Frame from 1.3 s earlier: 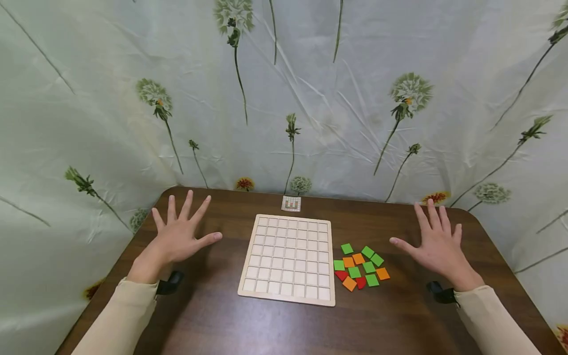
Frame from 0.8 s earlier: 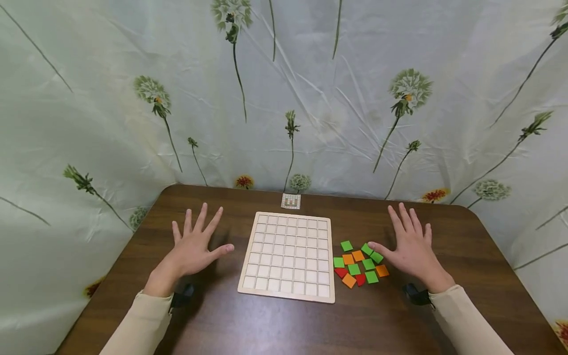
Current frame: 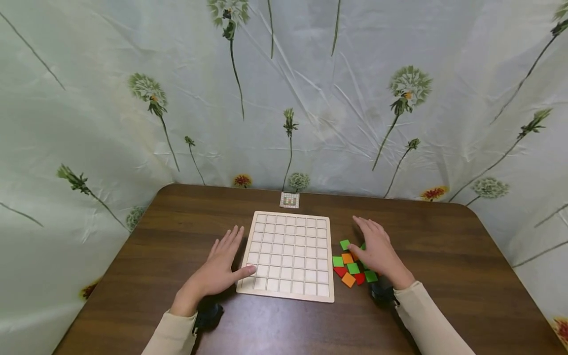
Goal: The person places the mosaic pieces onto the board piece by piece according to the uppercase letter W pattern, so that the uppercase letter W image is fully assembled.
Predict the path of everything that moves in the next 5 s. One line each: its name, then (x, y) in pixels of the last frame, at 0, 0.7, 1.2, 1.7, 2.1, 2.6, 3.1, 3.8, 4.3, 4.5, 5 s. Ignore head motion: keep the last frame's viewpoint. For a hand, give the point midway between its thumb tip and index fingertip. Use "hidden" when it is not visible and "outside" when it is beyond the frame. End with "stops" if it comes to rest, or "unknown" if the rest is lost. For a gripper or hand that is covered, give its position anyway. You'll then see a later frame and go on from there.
green square tile: (345, 245) (345, 245) (346, 244) (344, 242) (342, 239) (332, 237) (324, 240) (315, 240) stops
left hand: (245, 248) (250, 261) unknown
right hand: (349, 233) (344, 243) (344, 245) (344, 244) (342, 242) (332, 240) (321, 242) (312, 242) stops

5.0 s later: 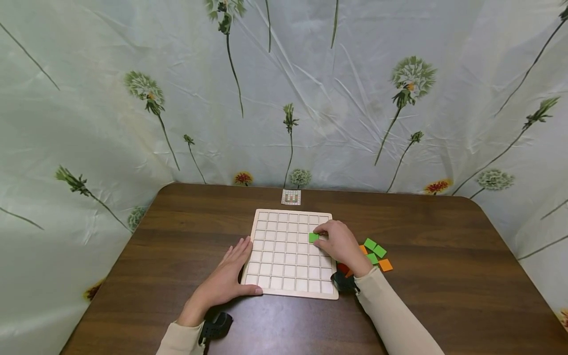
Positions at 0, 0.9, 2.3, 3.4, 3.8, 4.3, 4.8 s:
orange square tile: (385, 265) (385, 265) (385, 265) (385, 265) (385, 262) (372, 257) (353, 254)
right hand: (311, 240) (327, 239) (378, 265) (385, 269) (385, 267) (373, 261) (353, 258)

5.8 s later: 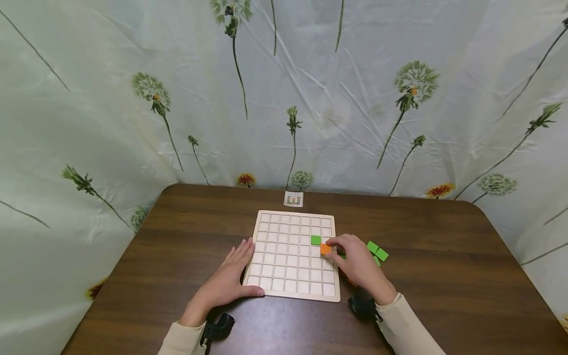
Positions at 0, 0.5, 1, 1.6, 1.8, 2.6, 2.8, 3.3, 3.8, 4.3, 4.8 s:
right hand: (324, 253) (318, 253) (314, 253) (314, 253) (315, 253) (338, 255) (349, 256) (365, 252) (374, 251) (380, 257) (381, 259)

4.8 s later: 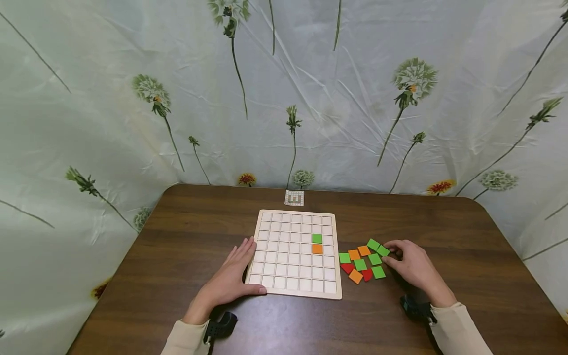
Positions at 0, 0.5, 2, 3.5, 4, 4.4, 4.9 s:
green square tile: (383, 251) (385, 251) (350, 251) (320, 259) stops
right hand: (382, 256) (384, 255) (350, 255) (320, 261) stops

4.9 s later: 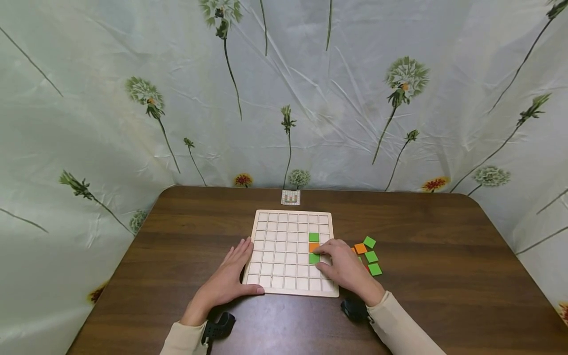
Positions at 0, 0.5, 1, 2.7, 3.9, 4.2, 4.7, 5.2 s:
red quarter-circle tile: hidden hidden hidden (364, 274) (351, 268) (343, 266) (327, 266) (318, 269)
right hand: (313, 261) (329, 258) (353, 258) (362, 279) (349, 273) (337, 271) (323, 271) (314, 275)

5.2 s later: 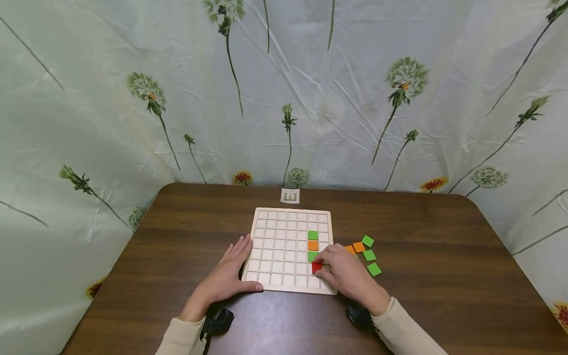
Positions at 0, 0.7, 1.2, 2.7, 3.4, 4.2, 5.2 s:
right hand: (313, 272) (312, 272) (313, 269) (358, 267) (369, 272) stops

